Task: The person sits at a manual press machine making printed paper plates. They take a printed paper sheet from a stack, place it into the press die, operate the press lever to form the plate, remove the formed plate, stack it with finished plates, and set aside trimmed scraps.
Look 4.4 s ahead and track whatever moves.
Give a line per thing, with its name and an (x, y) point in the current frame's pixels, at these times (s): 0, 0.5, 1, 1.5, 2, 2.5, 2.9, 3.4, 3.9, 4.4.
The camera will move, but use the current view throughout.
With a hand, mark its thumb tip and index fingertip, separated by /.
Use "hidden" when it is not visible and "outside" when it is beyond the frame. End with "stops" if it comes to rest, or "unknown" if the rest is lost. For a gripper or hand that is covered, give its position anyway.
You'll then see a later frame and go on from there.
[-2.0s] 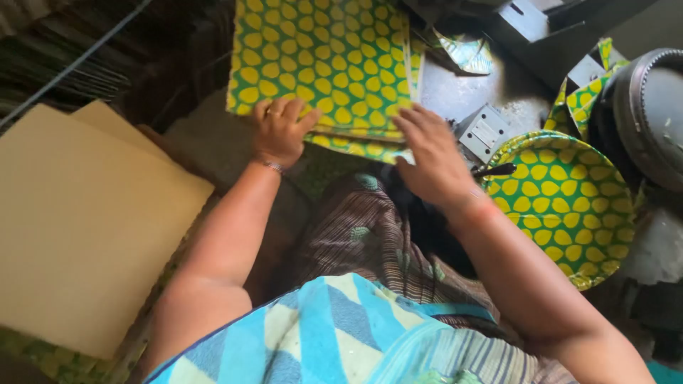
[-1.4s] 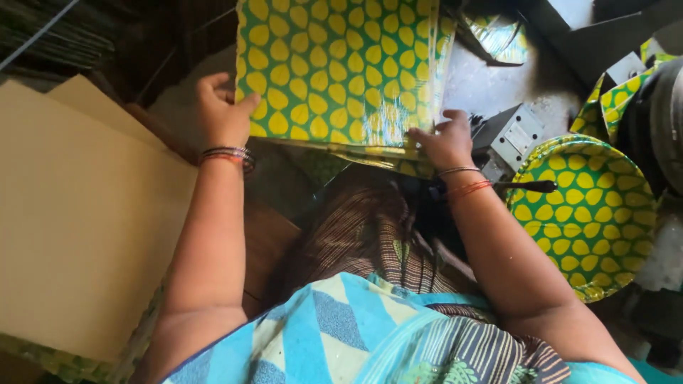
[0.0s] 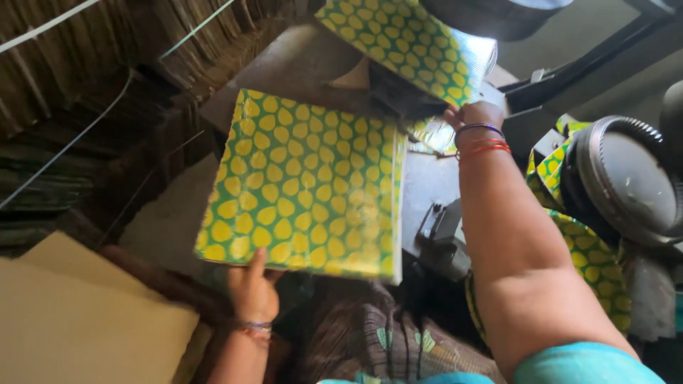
green and yellow leaf-print sheet: (411, 41) (413, 42) (423, 39) (402, 67) stops
green and yellow leaf-print sheet: (304, 187) (278, 186) (276, 182) (269, 180) (277, 177) (291, 185) (304, 167) (296, 176) (314, 180) (317, 176)
stack of leaf-print sheets: (306, 190) (263, 170) (255, 168) (251, 169) (404, 173) (425, 184) (391, 168) (426, 167) stops
left hand: (262, 250)/(251, 234) (226, 248)/(213, 234) (227, 246)/(219, 233) (227, 247)/(213, 238) (220, 248)/(187, 237) (208, 239)/(170, 230) (229, 205)/(188, 204) (208, 218)/(193, 210) (233, 222)/(220, 210) (238, 220)/(222, 211)
right hand: (471, 104)/(465, 100) (473, 106)/(479, 110) (480, 83)/(477, 83) (487, 218)/(464, 205) (462, 221)/(446, 227) (455, 278)/(447, 271) (459, 268)/(451, 259) (455, 268)/(448, 257) (450, 267)/(443, 254) (449, 267)/(442, 255)

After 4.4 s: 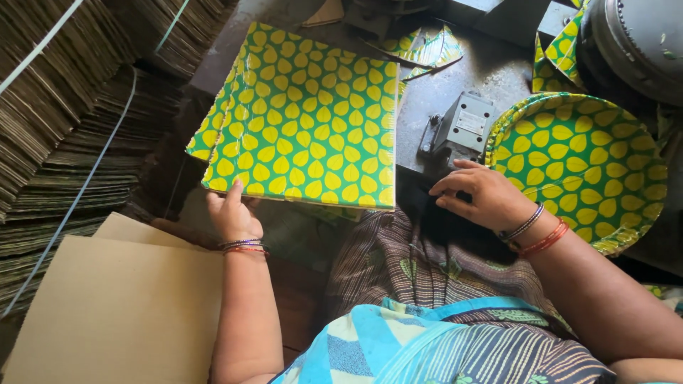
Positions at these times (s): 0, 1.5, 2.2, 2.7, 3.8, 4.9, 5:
green and yellow leaf-print sheet: (309, 126) (352, 165) (605, 132) outside outside stops
black press lever: (446, 187) hidden hidden (567, 136) stops
left hand: (237, 180)/(223, 174) (230, 206)/(222, 185) (466, 215)/(452, 185) (401, 223)/(396, 198) (277, 233)/(273, 219) (378, 200)/(380, 188) (381, 203)/(383, 191)
right hand: (441, 205)/(435, 193) (502, 128)/(520, 94) (666, 205)/(659, 192) outside outside outside outside

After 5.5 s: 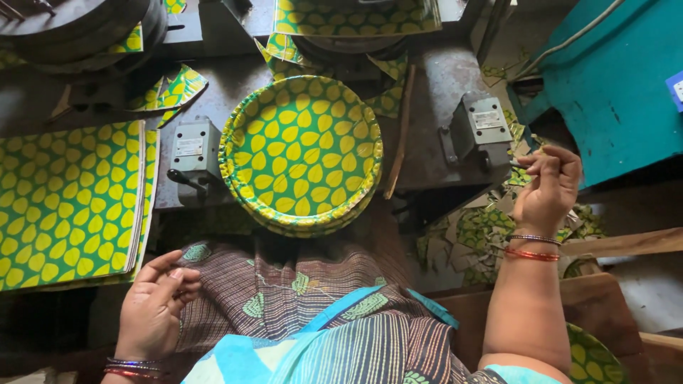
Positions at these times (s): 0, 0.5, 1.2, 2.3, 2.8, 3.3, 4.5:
stack of leaf-print paper plates: (301, 154) (301, 154) (301, 154) (301, 154) (247, 159) (266, 172) (517, 278)
black press lever: (521, 164) (522, 165) (524, 161) hidden (517, 131) (517, 131) hidden
left hand: (174, 271)/(179, 256) (171, 270)/(177, 256) (172, 272)/(177, 257) (179, 260)/(182, 245) (224, 192)/(221, 186) (232, 198)/(223, 187) (294, 207)/(292, 177)
right hand: (553, 155)/(548, 150) (553, 155)/(552, 148) (553, 152)/(558, 145) (510, 101)/(519, 93) (346, 147)/(350, 113) (353, 164)/(370, 142) (565, 318)/(567, 315)

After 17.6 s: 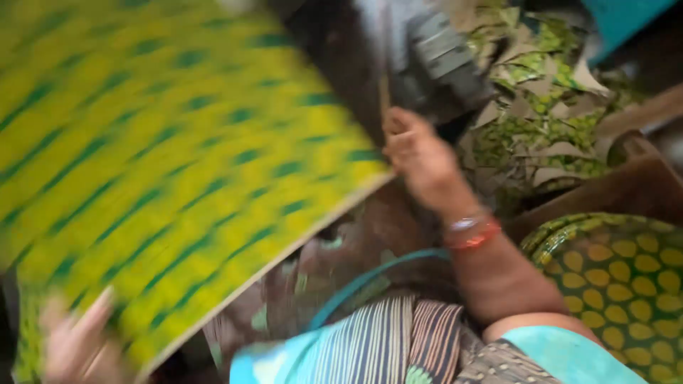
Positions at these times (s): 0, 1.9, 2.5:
green and yellow leaf-print sheet: (171, 160) outside outside
thin wooden stick: (385, 91) (397, 99) (397, 99)
left hand: (116, 332)/(107, 311) (173, 371)/(168, 357) (143, 363)/(135, 358)
right hand: (399, 142)/(397, 113) (514, 7)/outside (569, 66)/(559, 61)

